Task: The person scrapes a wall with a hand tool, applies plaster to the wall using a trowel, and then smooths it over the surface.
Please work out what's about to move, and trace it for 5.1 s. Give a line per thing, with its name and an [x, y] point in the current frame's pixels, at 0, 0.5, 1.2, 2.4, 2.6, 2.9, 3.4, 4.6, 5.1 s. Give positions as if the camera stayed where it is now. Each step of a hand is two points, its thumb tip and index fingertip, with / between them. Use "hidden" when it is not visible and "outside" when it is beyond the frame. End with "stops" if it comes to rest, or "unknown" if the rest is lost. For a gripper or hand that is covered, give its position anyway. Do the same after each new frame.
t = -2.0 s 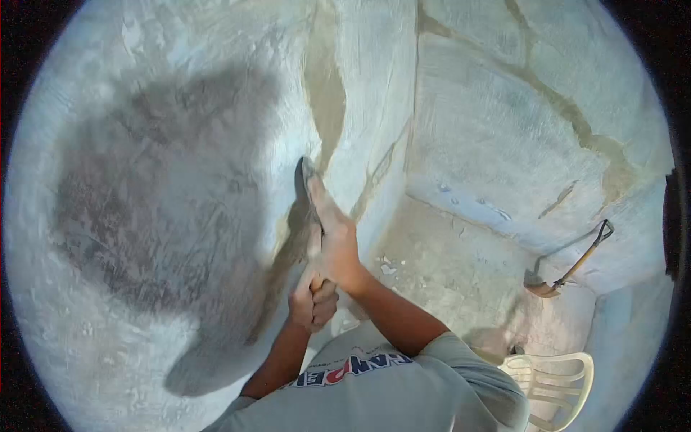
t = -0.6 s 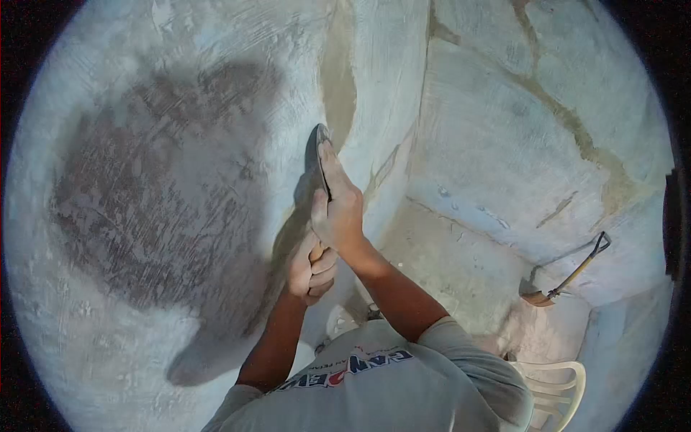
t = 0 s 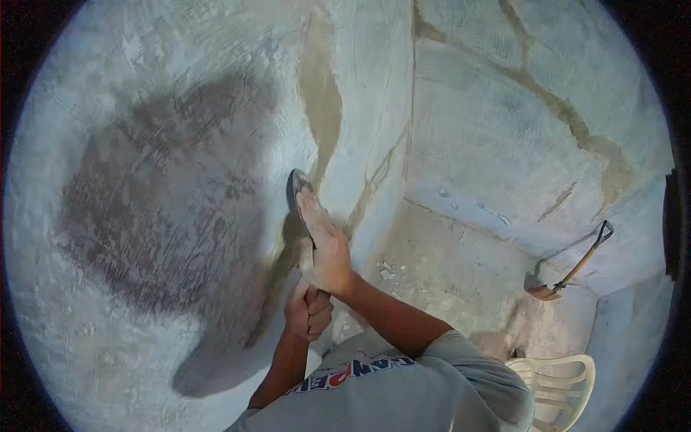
metal trowel with wooden handle: [308, 232] [321, 206] [317, 228] [318, 222] [315, 224] [316, 216] [314, 231] [320, 226] [324, 215]
left hand: [301, 267]/[312, 297] [309, 251]/[323, 279] [307, 266]/[319, 294] [301, 257]/[314, 279] [304, 266]/[314, 292] [304, 260]/[310, 287] [304, 266]/[310, 289] [322, 256]/[329, 280] [324, 248]/[338, 268]
right hand: [320, 229]/[309, 189] [326, 209]/[320, 168] [322, 227]/[318, 186] [320, 220]/[321, 181] [317, 226]/[319, 186] [322, 219]/[319, 178] [323, 231]/[315, 193] [332, 230]/[317, 202] [328, 221]/[315, 194]

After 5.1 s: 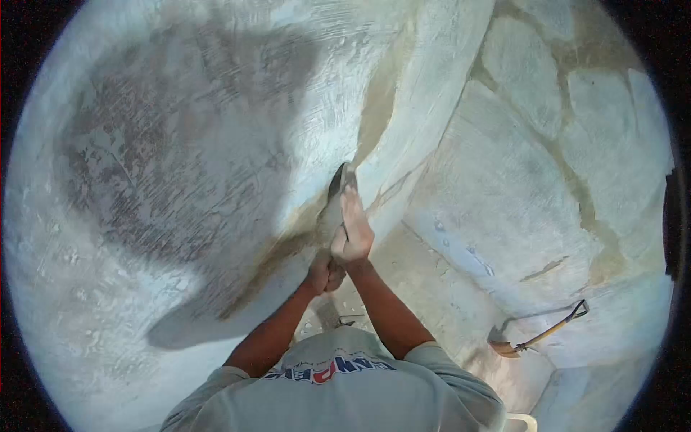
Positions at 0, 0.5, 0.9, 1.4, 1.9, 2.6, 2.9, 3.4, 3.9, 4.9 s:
metal trowel with wooden handle: [341, 214] [346, 212] [338, 227] [322, 245] [324, 245] [321, 239] [328, 246] [337, 240] [340, 231] [343, 233]
left hand: [328, 245]/[335, 267] [333, 243]/[335, 266] [320, 259]/[323, 288] [301, 276]/[301, 305] [303, 273]/[309, 298] [295, 267]/[301, 291] [309, 269]/[311, 293] [313, 260]/[316, 286] [320, 255]/[323, 276] [321, 260]/[317, 283]
right hand: [347, 221]/[346, 192] [352, 224]/[350, 194] [343, 237]/[343, 205] [329, 254]/[333, 213] [329, 247]/[337, 207] [326, 236]/[336, 201] [336, 238]/[341, 203] [339, 233]/[346, 198] [344, 229]/[350, 197] [342, 234]/[351, 202]

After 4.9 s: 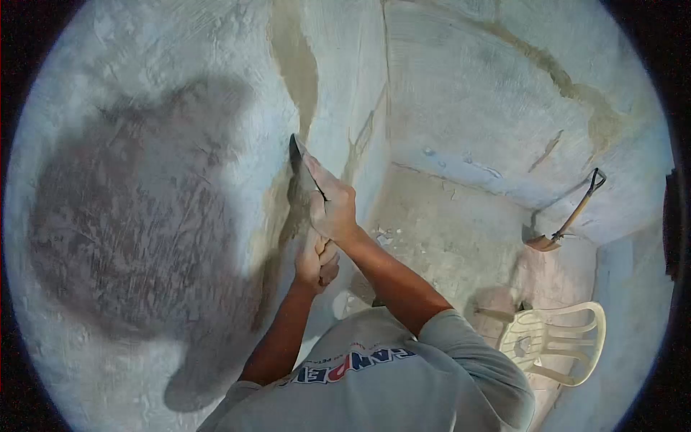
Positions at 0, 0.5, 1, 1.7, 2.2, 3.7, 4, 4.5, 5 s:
metal trowel with wooden handle: [320, 193] [314, 204] [314, 175] [316, 175] [308, 198] [306, 211] [305, 212] [314, 194] [310, 207]
left hand: [313, 230]/[320, 254] [308, 235]/[317, 256] [313, 216]/[316, 241] [315, 216]/[324, 235] [322, 232]/[325, 251] [304, 249]/[312, 274] [300, 248]/[314, 270] [301, 231]/[316, 254] [299, 239]/[315, 259]
right hand: [318, 195]/[310, 160] [319, 195]/[309, 160] [317, 181]/[307, 146] [321, 182]/[307, 150] [315, 200]/[299, 172] [312, 207]/[295, 170] [311, 206]/[296, 169] [314, 194]/[304, 160] [313, 198]/[306, 160]

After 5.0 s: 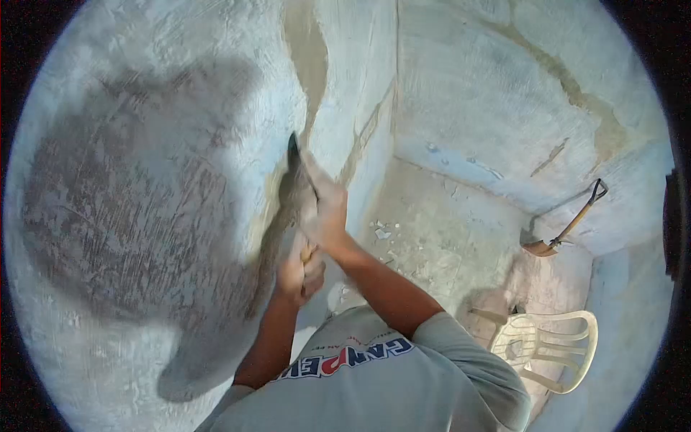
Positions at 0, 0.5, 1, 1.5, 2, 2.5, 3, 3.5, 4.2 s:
metal trowel with wooden handle: [312, 194] [314, 203] [307, 194] [315, 188] [306, 191] [316, 173] [312, 194] [315, 184] [316, 192]
left hand: [300, 226]/[315, 247] [302, 242]/[314, 262] [295, 227]/[312, 247] [304, 229]/[320, 244] [298, 227]/[316, 244] [305, 222]/[323, 244] [303, 226]/[317, 255] [301, 230]/[322, 249] [308, 233]/[322, 251]
right hand: [316, 186]/[312, 146] [314, 205]/[305, 166] [306, 189]/[300, 151] [313, 186]/[303, 146] [313, 179]/[300, 138] [317, 178]/[304, 137] [315, 185]/[301, 144] [311, 187]/[303, 148] [317, 192]/[304, 154]

